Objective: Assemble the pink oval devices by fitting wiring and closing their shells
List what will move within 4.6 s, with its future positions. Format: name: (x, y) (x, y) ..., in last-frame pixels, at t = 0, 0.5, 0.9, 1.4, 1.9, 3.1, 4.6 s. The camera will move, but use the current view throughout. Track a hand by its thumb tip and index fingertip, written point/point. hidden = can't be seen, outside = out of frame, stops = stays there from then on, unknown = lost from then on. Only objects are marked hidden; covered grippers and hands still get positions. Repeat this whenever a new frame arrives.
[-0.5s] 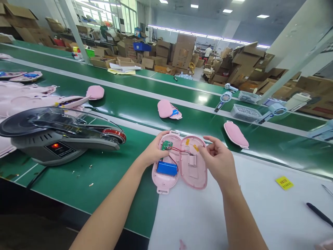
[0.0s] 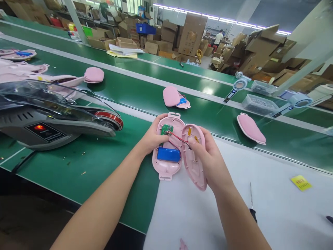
black-handled screwdriver: (252, 208) (252, 208) (251, 197) (250, 185) (220, 143) (191, 147) (182, 152)
left hand: (171, 141)/(170, 117) (171, 141)/(174, 121) (174, 141)/(175, 125) (172, 144)/(176, 126) (172, 144)/(177, 127) stops
right hand: (190, 138)/(191, 129) (195, 137)/(194, 132) (233, 141)/(242, 137) (253, 187)/(242, 189) (214, 138)/(212, 141) (184, 145)/(186, 145) (177, 150)/(177, 149)

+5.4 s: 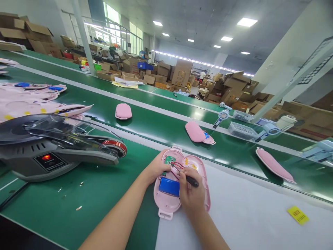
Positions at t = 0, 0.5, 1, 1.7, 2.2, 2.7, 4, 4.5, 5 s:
pink oval device: (178, 182) (181, 182) (181, 180) (179, 181) (183, 188) (185, 187) (176, 195) (179, 193) (181, 195)
black-handled screwdriver: (188, 178) (220, 187) (228, 209) stops
left hand: (171, 171)/(176, 153) (172, 168)/(175, 154) (175, 154)/(176, 152) (176, 167)/(176, 150) (176, 164)/(175, 166) (175, 170)/(179, 157) (174, 173)/(183, 153) (177, 176)/(186, 176) (181, 172)/(182, 157)
right hand: (184, 176)/(184, 175) (218, 187)/(212, 186) (199, 201)/(206, 189) (182, 200)/(188, 187) (202, 191)/(198, 181) (199, 201)/(198, 188) (188, 209)/(188, 185) (192, 200)/(191, 184) (192, 200)/(190, 186)

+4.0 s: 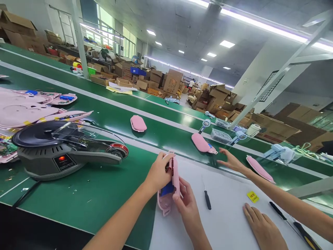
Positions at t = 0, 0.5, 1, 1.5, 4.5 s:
pink oval device: (169, 184) (171, 184) (173, 184) (170, 186) (184, 202)
left hand: (167, 169)/(174, 153) (169, 170)/(176, 171) (173, 167)/(173, 157) (170, 162)/(172, 157) unknown
right hand: (177, 191)/(178, 177) (181, 187)/(180, 178) (181, 187)/(179, 179) (176, 189)/(175, 178) (257, 223)/(230, 206)

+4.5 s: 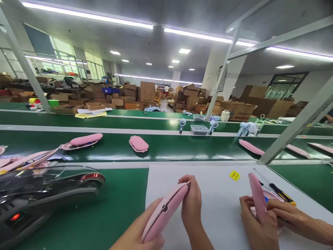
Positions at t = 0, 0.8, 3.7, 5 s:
pink oval device: (165, 210) (163, 220) outside (171, 235)
right hand: (226, 202)/(206, 197) (172, 213)/(166, 209) (172, 217)/(154, 227) (171, 235)/(166, 221)

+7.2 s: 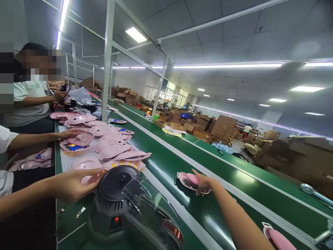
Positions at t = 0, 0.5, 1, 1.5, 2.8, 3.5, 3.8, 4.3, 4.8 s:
pink oval device: (191, 182) (194, 182) (233, 208) hidden hidden hidden hidden hidden hidden
right hand: (193, 184)/(193, 176) (189, 182)/(191, 177) (207, 202)/(210, 181) outside outside outside outside outside outside

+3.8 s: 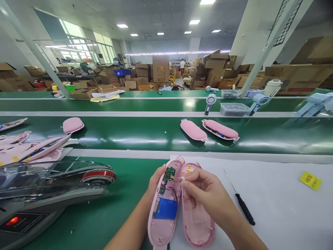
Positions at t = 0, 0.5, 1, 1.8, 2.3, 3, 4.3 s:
pink oval device: (180, 204) (180, 207) (180, 207) (182, 208) (186, 212) (186, 208) (185, 212)
left hand: (168, 166)/(188, 170) (169, 166)/(188, 175) (170, 168)/(185, 177) (174, 171)/(188, 178) (180, 181)/(189, 164) (176, 169)/(196, 172) (180, 174)/(191, 168)
right hand: (180, 180)/(185, 185) (182, 178)/(183, 184) (179, 187)/(182, 195) (182, 187)/(187, 192) (187, 190)/(188, 197) (202, 165)/(198, 172) (186, 188)/(192, 198)

